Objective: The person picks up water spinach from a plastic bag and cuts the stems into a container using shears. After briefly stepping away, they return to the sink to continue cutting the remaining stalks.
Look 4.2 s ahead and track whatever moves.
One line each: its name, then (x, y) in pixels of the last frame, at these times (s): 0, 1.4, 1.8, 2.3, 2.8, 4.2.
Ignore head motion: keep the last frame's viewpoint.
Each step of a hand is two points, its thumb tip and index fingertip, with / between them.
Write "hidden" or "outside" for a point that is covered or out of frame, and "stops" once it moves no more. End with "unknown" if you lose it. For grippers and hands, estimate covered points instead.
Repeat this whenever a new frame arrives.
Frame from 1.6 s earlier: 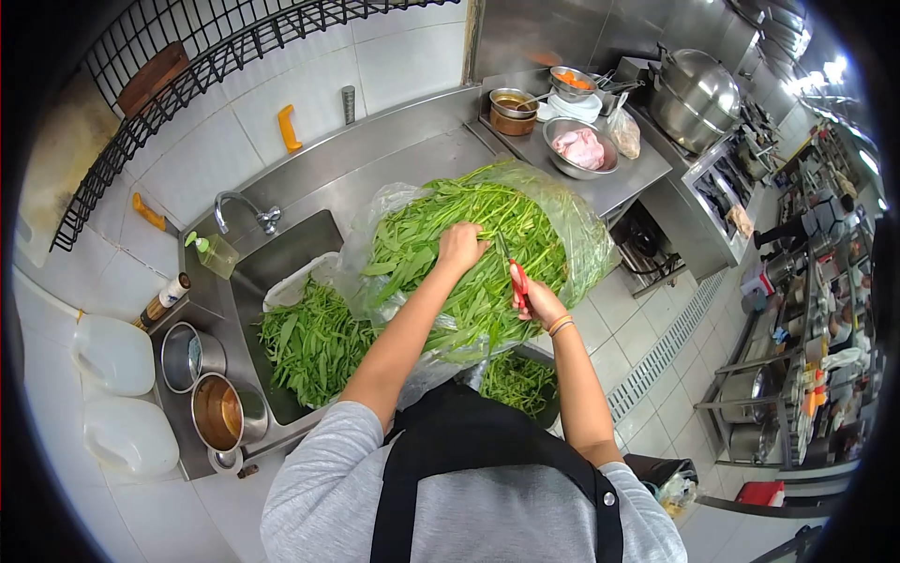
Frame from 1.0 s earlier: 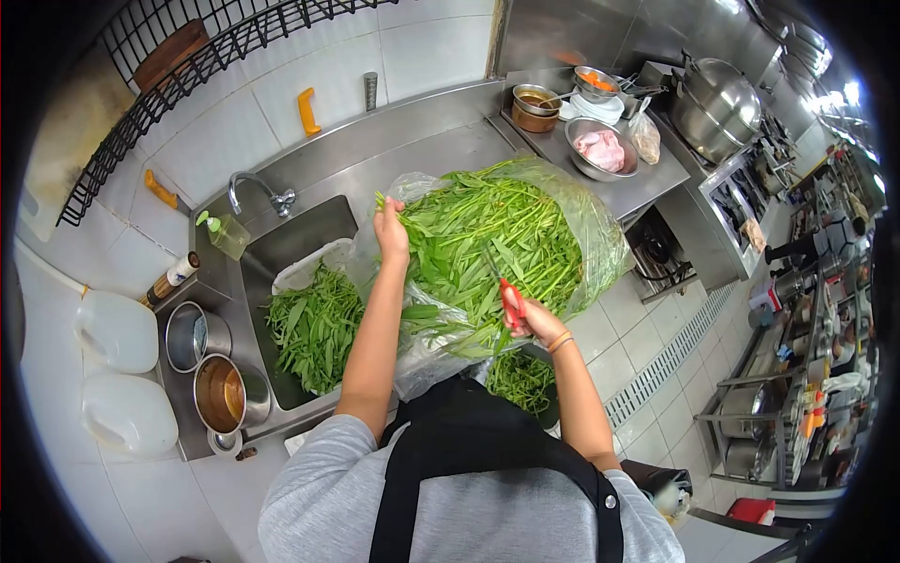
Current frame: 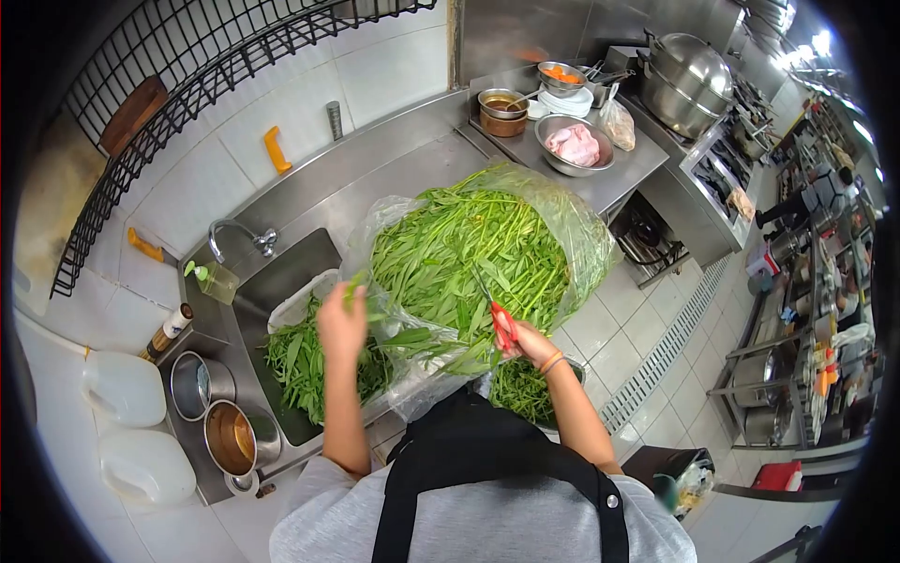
red-handled kitchen shears: (496, 311) (567, 370) (566, 372) (601, 388) (561, 348) (525, 319)
bunch of water spinach stems: hidden (516, 269) (504, 294) (570, 391) hidden hidden
left hand: (361, 288)/(352, 286) (532, 299)/(510, 285) (517, 317)/(504, 310) (551, 409)/(544, 390) (503, 244)/(495, 239) (479, 265)/(471, 261)
right hand: (500, 312)/(504, 342) (570, 381)/(555, 405) (568, 380)/(554, 403) (594, 393)/(593, 411) (555, 366)/(560, 383) (520, 317)/(521, 345)

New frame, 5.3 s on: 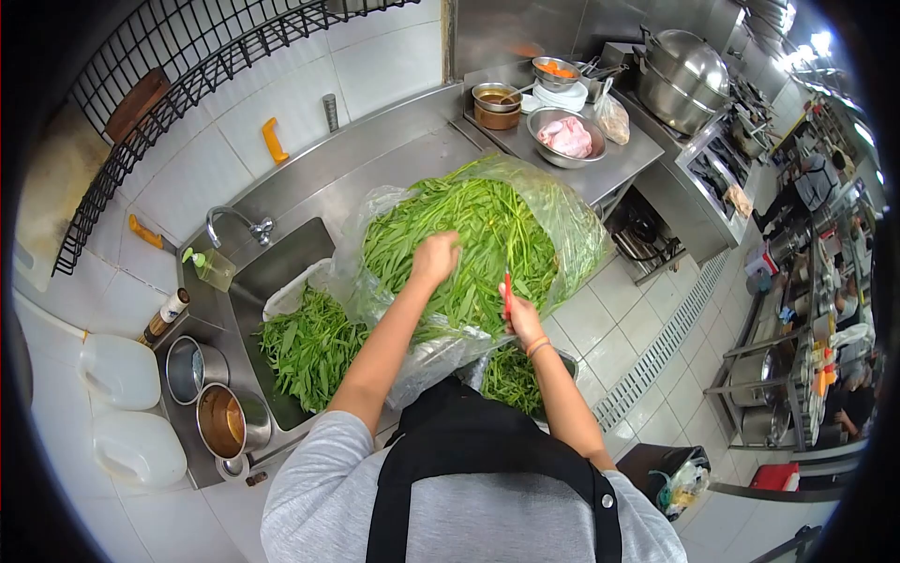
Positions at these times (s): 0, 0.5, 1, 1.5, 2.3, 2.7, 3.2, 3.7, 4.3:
red-handled kitchen shears: (508, 284) (499, 303) (476, 296) (482, 296) (460, 282) (461, 277) (456, 266) (462, 270) (448, 276)
handful of leafy water spinach: hidden hidden (428, 278) (400, 256) (418, 240) (410, 249) (429, 236) (405, 231) (397, 248)
left hand: (461, 248)/(454, 237) (431, 229)/(423, 224) (437, 286)/(427, 283) (409, 258)/(394, 253) (429, 243)/(416, 239) (427, 252)/(416, 249) (435, 241)/(425, 235) (409, 235)/(396, 228) (406, 248)/(397, 247)
right hand: (500, 286)/(504, 313) (493, 310)/(494, 336) (482, 298)/(485, 326) (482, 304)/(492, 322) (454, 286)/(466, 311) (465, 281)/(468, 313) (456, 265)/(460, 298) (462, 272)/(468, 298) (450, 281)/(458, 311)

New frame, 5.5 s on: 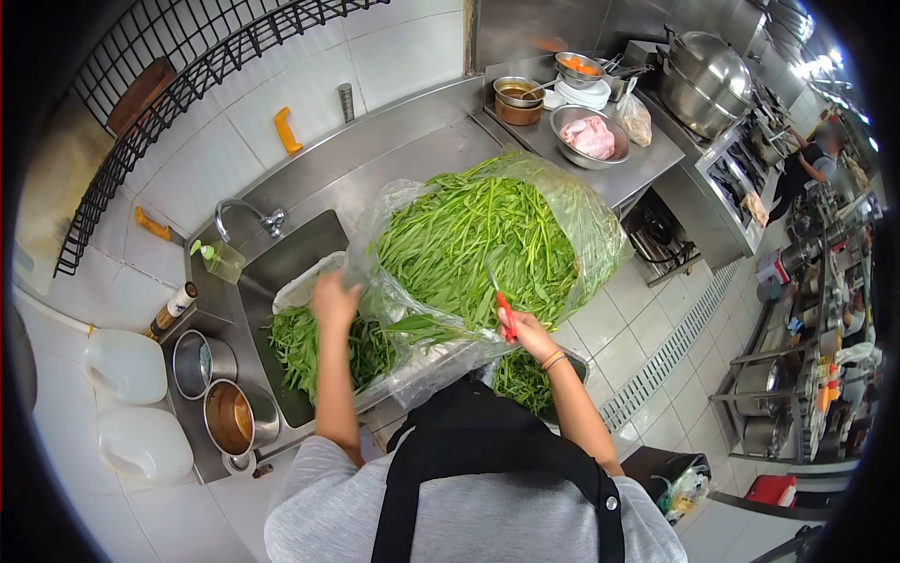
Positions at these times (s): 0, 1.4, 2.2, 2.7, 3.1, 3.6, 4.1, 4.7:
red-handled kitchen shears: (501, 300) (502, 234) (548, 277) (560, 322) (521, 236) (555, 375) (556, 381) (571, 408)
long water spinach stem: hidden hidden hidden hidden (543, 233) (552, 337) (551, 349) (550, 371)
left hand: (357, 288)/(340, 272) (403, 274)/(394, 265) (533, 315)/(521, 312) (489, 256)/(479, 249) (461, 254)/(454, 253) (522, 373)/(514, 367) (471, 240)/(451, 219) (486, 258)/(469, 239)
right hand: (504, 306)/(506, 331) (492, 261)/(515, 264) (555, 298)/(567, 298) (551, 338)/(569, 337) (524, 256)/(539, 252) (562, 388)/(572, 387) (559, 391)/(569, 395) (573, 418)/(584, 423)

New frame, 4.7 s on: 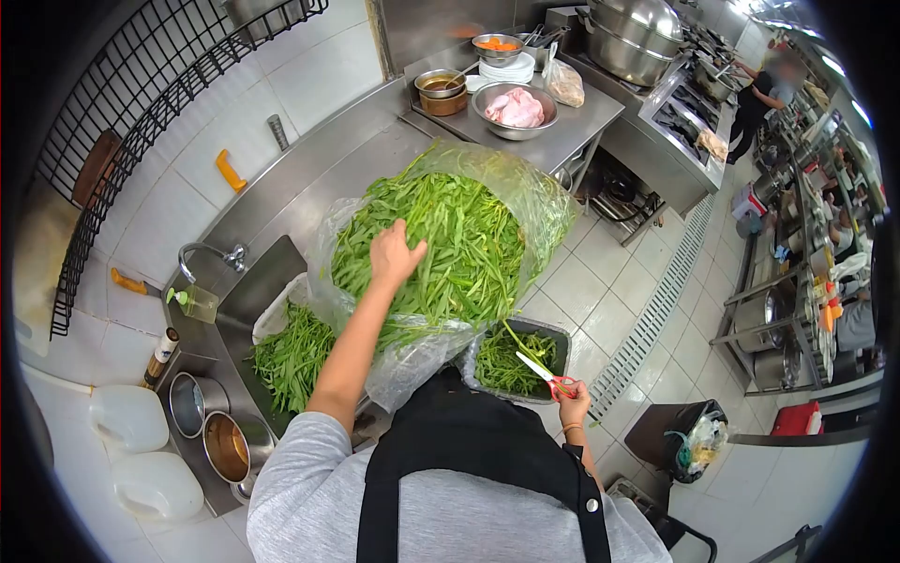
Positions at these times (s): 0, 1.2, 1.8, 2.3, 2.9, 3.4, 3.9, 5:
red-handled kitchen shears: (550, 379) (540, 367) (536, 369) (490, 321) (427, 277) (424, 275) (443, 273) (432, 283)
long water spinach stem: (520, 345) (535, 332) (522, 336) hidden hidden hidden hidden hidden
handful of water spinach stalks: hidden hidden hidden (373, 247) (380, 269) (379, 274) (385, 255) (374, 269)
left hand: (423, 246)/(404, 232) (529, 328)/(529, 324) (520, 329)/(519, 326) (382, 250)/(368, 242) (390, 274)/(381, 265) (389, 275)/(381, 269) (400, 259)/(382, 249) (387, 271)/(380, 270)
right hand: (555, 388)/(566, 391) (554, 365)/(535, 397) (543, 365)/(536, 392) (500, 327)/(495, 356) (440, 275)/(448, 314) (430, 280)/(444, 304) (441, 276)/(455, 305) (439, 281)/(454, 316)

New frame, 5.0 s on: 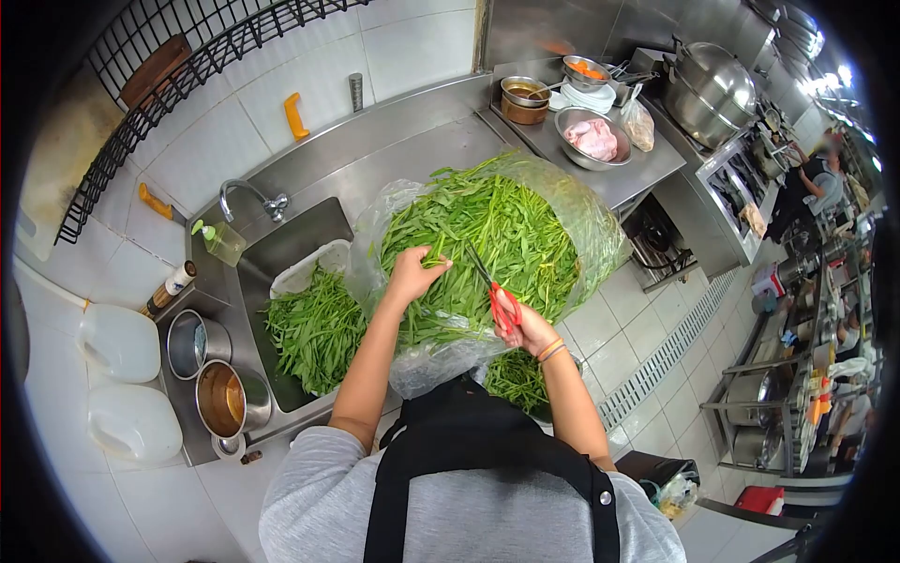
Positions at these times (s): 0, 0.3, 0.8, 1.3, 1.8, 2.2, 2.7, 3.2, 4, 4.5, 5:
red-handled kitchen shears: (495, 290) (492, 286) (506, 284) (443, 313) (477, 271) (484, 273) (476, 285) (507, 300) (583, 390) (569, 424) (553, 406)
handful of water spinach stalks: (435, 259) (439, 264) (336, 274) (354, 280) (340, 283) (317, 295) hidden hidden hidden hidden hidden
long water spinach stalk: hidden hidden hidden hidden hidden hidden (370, 292) (322, 215) (584, 336) (567, 390) hidden
left hand: (448, 265)/(440, 261) (453, 269)/(444, 265) (353, 273)/(349, 276) (369, 277)/(366, 279) (357, 291)/(356, 285) (319, 289)/(315, 294) (373, 300)/(364, 287) (344, 237)/(344, 238) (563, 349)/(554, 342) (558, 383)/(570, 366) (523, 361)/(515, 360)
right hand: (503, 290)/(507, 326) (500, 288)/(504, 319) (513, 288)/(512, 323) (457, 305)/(459, 350) (483, 280)/(479, 312) (489, 283)/(486, 314) (477, 297)/(477, 326) (498, 321)/(501, 338) (584, 399)/(564, 420) (564, 424)/(551, 443) (552, 398)/(545, 421)

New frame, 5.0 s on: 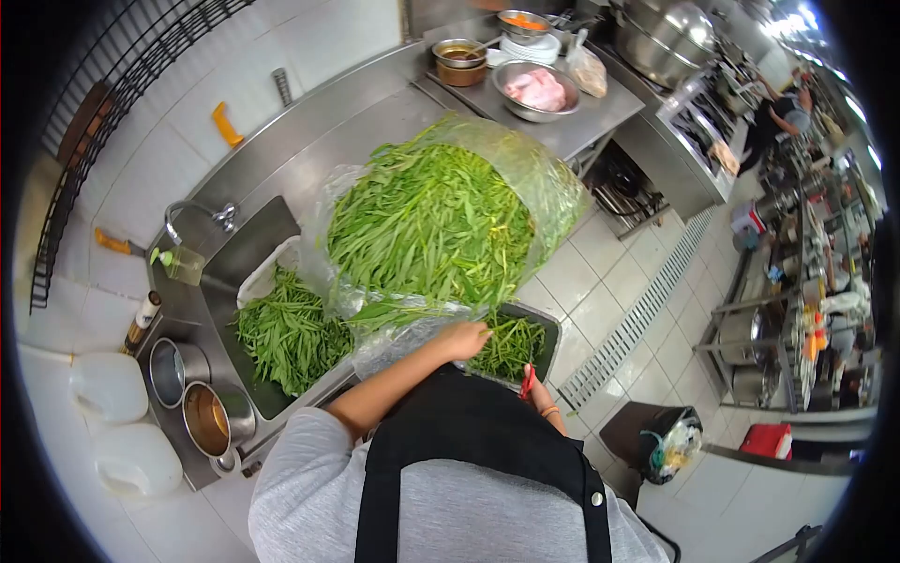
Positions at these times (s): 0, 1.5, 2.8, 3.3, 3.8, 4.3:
red-handled kitchen shears: (530, 373) (557, 329) (500, 316) (468, 304) (488, 298) (491, 270)
thin water spinach stalk: hidden hidden (432, 261) (417, 268) (413, 231) (444, 260)
left hand: (489, 333)/(481, 332) (495, 319)/(486, 322) (437, 258)/(429, 259) (422, 265)/(414, 265) (418, 233)/(412, 231) (448, 259)/(437, 254)
right hand: (528, 365)/(525, 390) (537, 341)/(545, 347) (504, 331)/(504, 350) (475, 307)/(483, 341) (488, 310)/(498, 328) (488, 277)/(498, 298)

